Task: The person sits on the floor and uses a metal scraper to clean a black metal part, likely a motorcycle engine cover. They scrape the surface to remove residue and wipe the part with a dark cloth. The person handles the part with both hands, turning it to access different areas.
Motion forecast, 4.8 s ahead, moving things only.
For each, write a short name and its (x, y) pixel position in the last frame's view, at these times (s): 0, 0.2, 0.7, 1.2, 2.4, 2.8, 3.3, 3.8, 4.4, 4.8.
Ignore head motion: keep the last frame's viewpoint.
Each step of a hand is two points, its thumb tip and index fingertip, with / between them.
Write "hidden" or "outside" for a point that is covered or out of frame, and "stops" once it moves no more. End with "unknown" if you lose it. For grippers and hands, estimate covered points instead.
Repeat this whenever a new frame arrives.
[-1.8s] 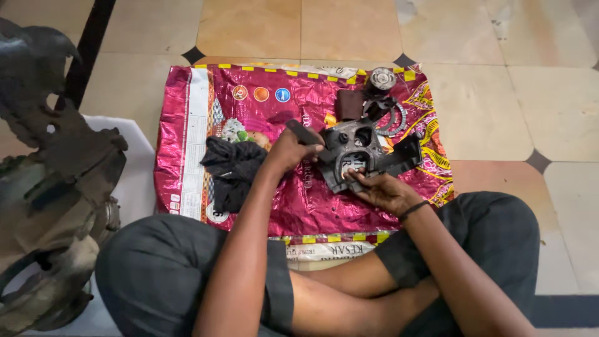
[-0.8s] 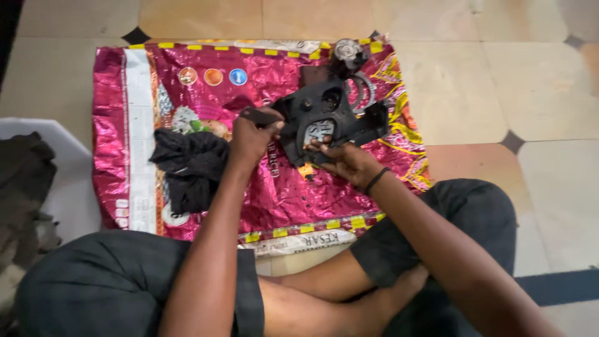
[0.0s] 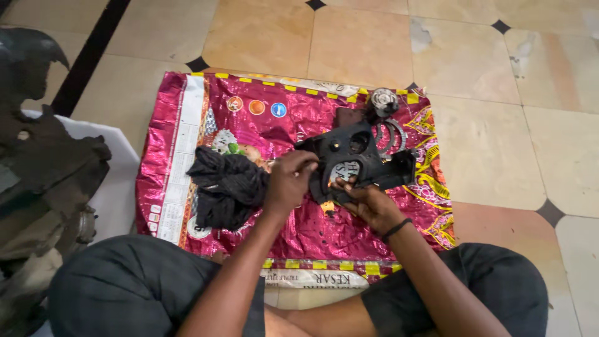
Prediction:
black metal engine cover: (352, 159) (351, 159) (351, 159) (352, 155) (353, 152) (374, 144) (366, 141) (369, 137) (374, 138) (375, 137)
flat metal scraper: (309, 164) (308, 171) (323, 179) (337, 186) (291, 159) (306, 151) (329, 161) (337, 168) (342, 164) (327, 158)
left hand: (317, 165)/(315, 159) (319, 172)/(319, 166) (322, 172)/(326, 155) (325, 173)/(329, 162) (305, 157)/(302, 158) (314, 149)/(313, 145) (338, 163)/(337, 156) (347, 169)/(347, 165) (346, 161)/(347, 161) (338, 156)/(337, 153)
right hand: (350, 189)/(347, 183) (350, 187)/(346, 183) (348, 189)/(346, 181) (346, 184)/(344, 177) (351, 184)/(349, 176) (382, 171)/(375, 162) (381, 144)/(379, 156) (392, 134)/(398, 148) (399, 135)/(394, 148) (401, 135)/(399, 149)

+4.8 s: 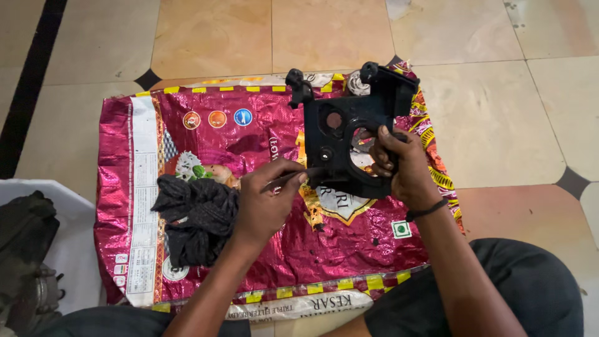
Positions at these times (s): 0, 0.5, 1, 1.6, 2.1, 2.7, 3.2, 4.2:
black metal engine cover: (350, 133) (355, 126) (349, 125) (346, 123) (341, 123) (344, 122) (341, 148) (341, 148)
flat metal scraper: (292, 178) (290, 167) (288, 165) (270, 156) (275, 153) (245, 137) (266, 141) (273, 156)
left hand: (305, 174)/(303, 169) (298, 161)/(299, 159) (298, 159)/(300, 158) (279, 151)/(281, 151) (282, 149)/(283, 150) (251, 132)/(251, 131) (277, 142)/(274, 140) (281, 158)/(278, 160)
right hand: (383, 126)/(383, 144) (386, 120)/(372, 134) (382, 120)/(366, 133) (377, 119)/(362, 132) (372, 119)/(357, 132) (375, 118)/(361, 132) (369, 130)/(357, 146) (369, 127)/(359, 144)

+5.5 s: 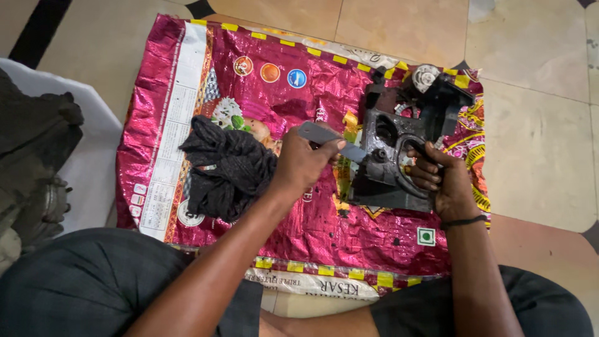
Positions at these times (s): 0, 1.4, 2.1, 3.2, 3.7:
black metal engine cover: (401, 146) (415, 170) stops
flat metal scraper: (332, 142) (229, 92) (260, 139) (275, 137) (261, 144)
dark cloth: (227, 169) (262, 182) (304, 146) (294, 178) (285, 190)
left hand: (340, 143)/(338, 144) (234, 84)/(234, 99) (274, 135)/(271, 138) (278, 134)/(277, 130) (264, 139)/(260, 144)
right hand: (430, 143)/(413, 156) (288, 180)/(294, 167) (325, 129)/(334, 116) (298, 155)/(302, 137) (302, 170)/(319, 151)

